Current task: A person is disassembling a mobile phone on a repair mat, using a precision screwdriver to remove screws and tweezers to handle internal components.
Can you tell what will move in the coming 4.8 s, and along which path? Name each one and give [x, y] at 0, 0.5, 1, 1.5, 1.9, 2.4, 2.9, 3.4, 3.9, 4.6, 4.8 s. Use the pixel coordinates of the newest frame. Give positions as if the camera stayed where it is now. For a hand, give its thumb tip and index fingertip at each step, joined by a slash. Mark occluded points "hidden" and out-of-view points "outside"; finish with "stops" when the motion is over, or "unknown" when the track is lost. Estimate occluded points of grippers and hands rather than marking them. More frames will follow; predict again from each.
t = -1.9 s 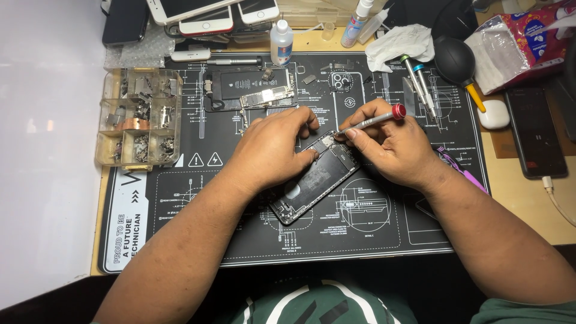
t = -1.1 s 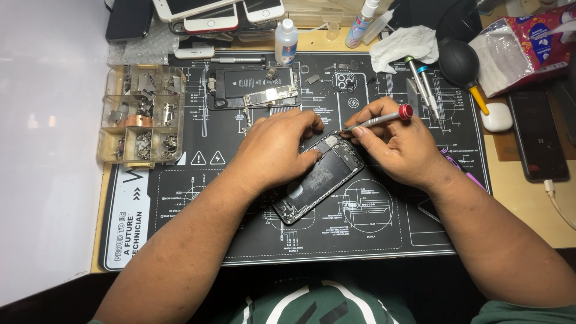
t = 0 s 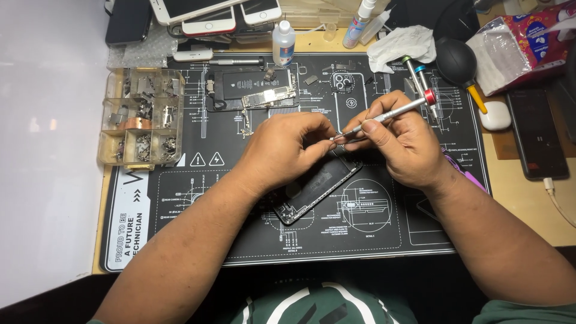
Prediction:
silver precision screwdriver with red cap: [385, 116] [385, 117] [388, 117] [388, 118] [388, 119] [388, 121] [386, 122] [387, 121] [384, 123] [354, 142] [353, 142]
left hand: [328, 144]/[331, 138] [328, 145]/[331, 140] [330, 143]/[331, 140] [330, 144]/[331, 140] [329, 145]/[330, 141] [330, 146]/[331, 142] [330, 145]/[331, 143] [331, 145]/[331, 142] [315, 146]/[315, 137] [307, 153]/[304, 148] [306, 151]/[303, 149]
right hand: [366, 122]/[367, 118] [364, 125]/[366, 121] [366, 124]/[369, 118] [367, 126]/[369, 120] [367, 127]/[369, 121] [366, 129]/[369, 122] [364, 131]/[366, 123] [363, 130]/[366, 122] [362, 132]/[365, 125] [334, 146]/[341, 144] [333, 147]/[339, 146]

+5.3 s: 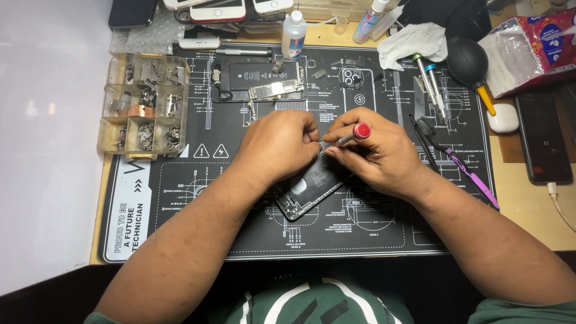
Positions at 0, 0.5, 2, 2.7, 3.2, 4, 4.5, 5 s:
silver precision screwdriver with red cap: [347, 140] [342, 130] [336, 131] [366, 109] [369, 110] [374, 108] stops
left hand: [313, 144]/[311, 145] [313, 145]/[309, 145] [312, 144]/[309, 144] [309, 142]/[310, 147] [320, 137]/[322, 135] [333, 143]/[329, 136] [332, 139]/[327, 141] [329, 140]/[330, 140]
right hand: [330, 146]/[324, 140] [333, 145]/[357, 84] [333, 141]/[327, 109] [352, 125]/[355, 108] [358, 122]/[361, 105] [361, 121]/[368, 102] [363, 120]/[371, 102] [364, 120]/[374, 102]

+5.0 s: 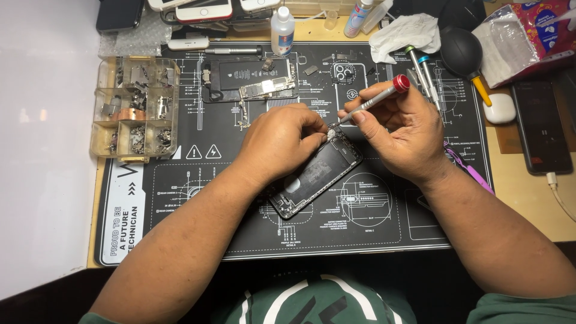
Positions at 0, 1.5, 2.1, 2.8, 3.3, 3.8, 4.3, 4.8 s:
silver precision screwdriver with red cap: [369, 103] [337, 125] [349, 123] [349, 122] [353, 120] stops
left hand: [322, 137]/[323, 136] [302, 150]/[306, 135] [309, 148]/[306, 136] [307, 145]/[307, 135] [309, 142]/[309, 138] stops
right hand: [355, 115]/[363, 97] [330, 133]/[330, 118] [339, 132]/[343, 115] [339, 131]/[345, 114] [342, 128]/[347, 113] stops

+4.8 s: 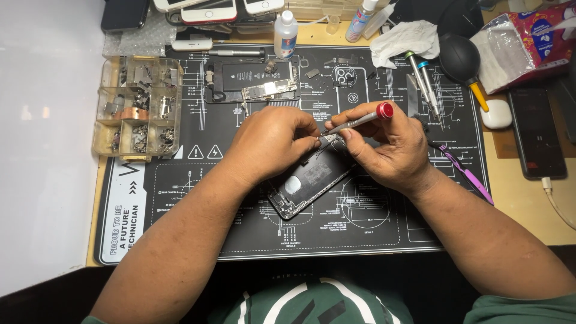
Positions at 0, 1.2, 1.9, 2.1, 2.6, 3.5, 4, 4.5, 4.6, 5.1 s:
silver precision screwdriver with red cap: [357, 121] [343, 129] [341, 130] [333, 129] [322, 121] [322, 122] [333, 119] [404, 86] [393, 90] [412, 88]
left hand: [311, 141]/[313, 138] [299, 150]/[301, 141] [301, 152]/[305, 137] [300, 151]/[306, 136] [298, 151]/[305, 135] [299, 153]/[306, 137] [302, 154]/[308, 139] [303, 153]/[325, 142] [305, 152]/[324, 141] [310, 148]/[315, 131]
right hand: [345, 131]/[350, 115] [336, 135]/[340, 121] [333, 137]/[333, 122] [326, 139]/[336, 99] [327, 117]/[312, 93] [320, 122]/[315, 94] [333, 122]/[331, 103] [392, 97]/[423, 37] [382, 108]/[410, 43] [403, 87]/[390, 94]

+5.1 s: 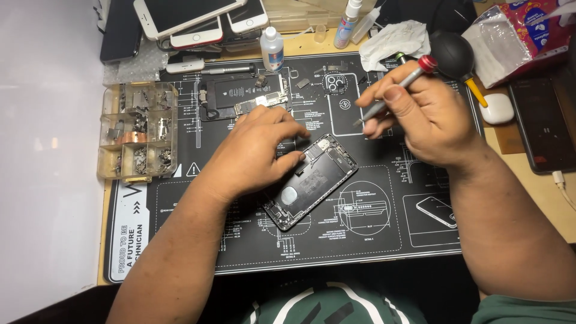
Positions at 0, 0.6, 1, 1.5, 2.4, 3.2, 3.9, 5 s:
silver precision screwdriver with red cap: [395, 92] [356, 112] [350, 120] [362, 114] [379, 106] [389, 103] [403, 97] [380, 120]
opened black phone housing: [311, 183] [311, 183] [311, 183] [311, 183] [311, 183] [314, 186] [311, 184] [312, 198]
left hand: [302, 157]/[307, 140] [316, 176]/[341, 165] [318, 173]/[339, 161] [321, 174]/[339, 162] [304, 153]/[294, 148] [302, 156]/[294, 163] [307, 153]/[299, 163] [309, 164]/[300, 172]
right hand: [385, 92]/[375, 99] [346, 127]/[338, 119] [339, 136]/[334, 127] [350, 130]/[342, 120] [362, 120]/[351, 112] [370, 116]/[367, 104] [381, 109]/[382, 96] [363, 135]/[359, 129]

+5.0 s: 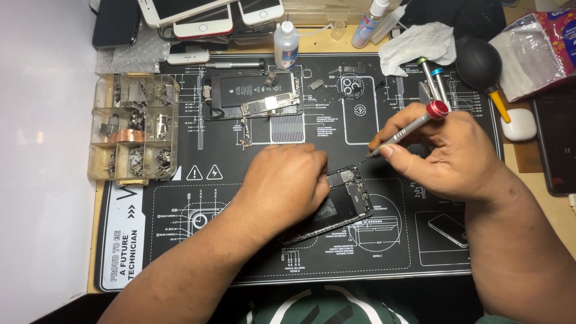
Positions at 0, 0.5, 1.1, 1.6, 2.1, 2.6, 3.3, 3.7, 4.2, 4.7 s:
silver precision screwdriver with red cap: [403, 133] [400, 130] [399, 125] [401, 125] [406, 124] [404, 125] [402, 129] [387, 139] [384, 141] [381, 145]
left hand: [319, 172]/[308, 179] [337, 173]/[332, 163] [342, 161]/[342, 157] [347, 158]/[342, 159] [347, 158]/[345, 160] [346, 158]/[342, 161] [333, 160]/[330, 153] [330, 176]/[331, 171] stops
right hand: [384, 148]/[378, 140] [382, 147]/[372, 142] [380, 140]/[380, 130] [382, 141]/[382, 130] [386, 141]/[385, 129] [384, 141]/[383, 132] [389, 145]/[380, 140] [375, 156]/[373, 158] [372, 157]/[372, 161] [370, 161]/[367, 162]

